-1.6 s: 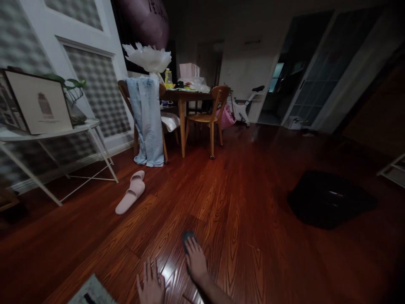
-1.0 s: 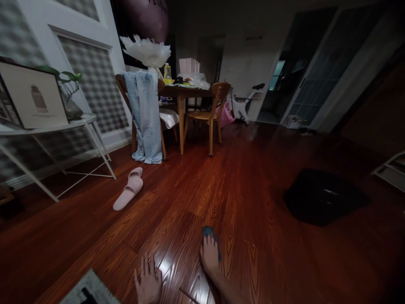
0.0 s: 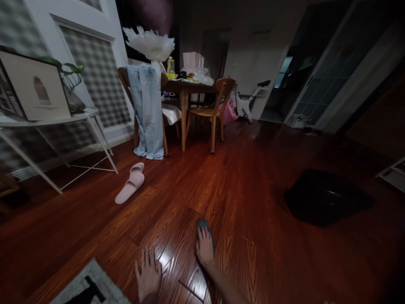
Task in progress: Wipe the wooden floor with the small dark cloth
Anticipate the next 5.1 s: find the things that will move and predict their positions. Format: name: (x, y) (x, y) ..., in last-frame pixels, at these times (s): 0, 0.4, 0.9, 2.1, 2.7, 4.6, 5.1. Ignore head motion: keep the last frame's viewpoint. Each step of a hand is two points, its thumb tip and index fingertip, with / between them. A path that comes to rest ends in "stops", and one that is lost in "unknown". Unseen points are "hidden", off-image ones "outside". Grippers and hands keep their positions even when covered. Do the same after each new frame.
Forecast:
small dark teal cloth: (204, 232) (168, 251) (214, 229) (179, 267) (126, 251) (156, 212) (193, 206)
left hand: (154, 263)/(153, 247) (154, 263)/(153, 248) (154, 263)/(153, 247) (173, 284)/(181, 260) (144, 263)/(141, 248) (166, 218)/(159, 210) (201, 220)/(198, 207)
right hand: (199, 244)/(197, 229) (167, 272)/(160, 257) (208, 238)/(209, 226) (185, 279)/(185, 253) (197, 285)/(197, 263) unknown

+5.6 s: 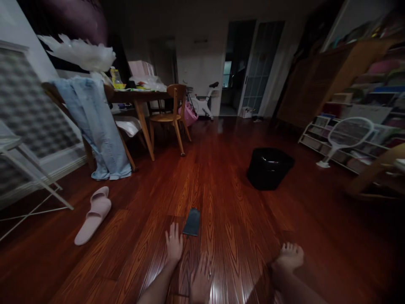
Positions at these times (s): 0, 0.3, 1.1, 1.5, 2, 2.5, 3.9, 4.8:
small dark teal cloth: (192, 222) (192, 222) (233, 211) (230, 227) (195, 216) (248, 218) (223, 220) (228, 215)
left hand: (179, 236)/(178, 224) (156, 263)/(152, 249) stops
right hand: (264, 237)/(266, 228) (222, 243)/(222, 237) (228, 219)/(227, 211) (217, 230)/(220, 222) (197, 229)/(193, 218) (240, 221)/(243, 215) (214, 228)/(218, 219) (222, 222)/(224, 215)

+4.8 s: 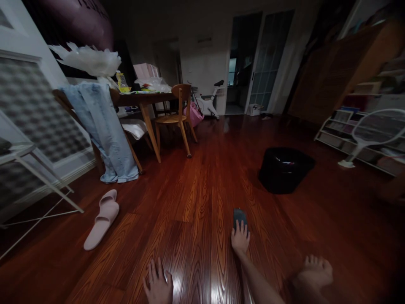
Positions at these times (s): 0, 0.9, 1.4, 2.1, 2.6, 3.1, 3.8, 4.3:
small dark teal cloth: (240, 221) (199, 225) (209, 225) (196, 232) (172, 245) (194, 243) (200, 227) (236, 210)
left hand: (164, 273)/(158, 259) (164, 273)/(158, 259) (164, 271)/(159, 259) (165, 272)/(160, 258) (163, 275)/(160, 258) (163, 272)/(158, 258) (160, 285)/(159, 267) (159, 289)/(158, 269)
right hand: (233, 229)/(235, 221) (199, 240)/(196, 227) (204, 239)/(205, 227) (183, 246)/(187, 232) (172, 262)/(170, 246) (193, 260)/(190, 246) (197, 237)/(197, 223) (225, 210)/(231, 206)

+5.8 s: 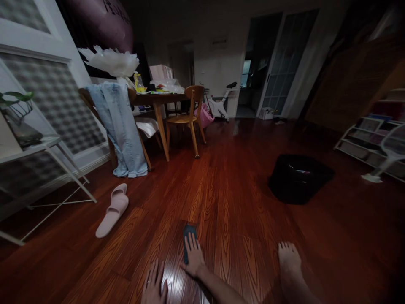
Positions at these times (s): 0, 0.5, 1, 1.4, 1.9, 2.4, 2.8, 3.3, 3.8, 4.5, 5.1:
small dark teal cloth: (190, 241) (208, 224) (178, 254) (211, 230) (179, 255) (202, 240) (184, 252) (211, 236) (193, 237) (186, 249) (231, 228)
right hand: (180, 261)/(185, 237) (205, 238)/(201, 223) (170, 276)/(169, 251) (207, 241)/(205, 224) (174, 275)/(169, 258) (197, 255)/(194, 234) (182, 275)/(174, 250) (203, 247)/(204, 230) (189, 255)/(186, 234) (180, 270)/(178, 247) (224, 234)/(225, 221)

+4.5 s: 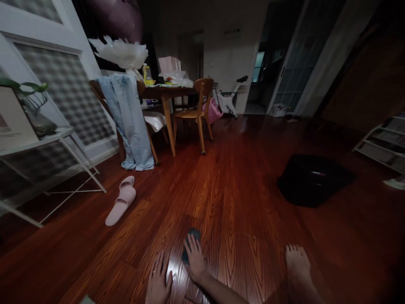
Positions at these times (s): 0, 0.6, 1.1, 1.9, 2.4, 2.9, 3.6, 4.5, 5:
small dark teal cloth: (191, 243) (236, 226) (187, 246) (214, 228) (192, 229) (241, 226) (174, 215) (189, 221) (203, 227)
right hand: (185, 263)/(183, 240) (229, 231)/(231, 219) (181, 266)/(177, 244) (206, 236)/(208, 221) (194, 244)/(185, 227) (231, 224)/(239, 215) (175, 227)/(168, 214) (184, 235)/(184, 217) (203, 242)/(196, 224)

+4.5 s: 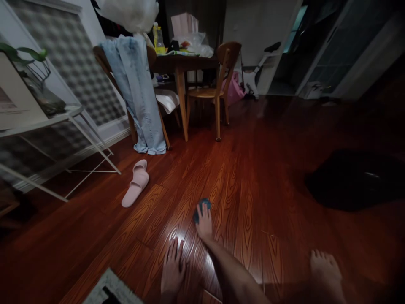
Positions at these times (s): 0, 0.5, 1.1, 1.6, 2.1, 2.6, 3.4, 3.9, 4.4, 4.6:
small dark teal cloth: (202, 210) (216, 218) (212, 234) (231, 228) (194, 251) (227, 220) (235, 209) (222, 203) (157, 223) (165, 210)
left hand: (181, 259)/(181, 242) (181, 256)/(181, 240) (183, 249)/(180, 239) unknown
right hand: (197, 223)/(197, 206) (216, 232)/(210, 213) (207, 252)/(204, 229) (223, 237)/(223, 221) (199, 252)/(192, 233) (223, 231)/(223, 213) (230, 218)/(231, 204) (214, 209)/(219, 199) (158, 239)/(150, 224) (165, 222)/(158, 210)

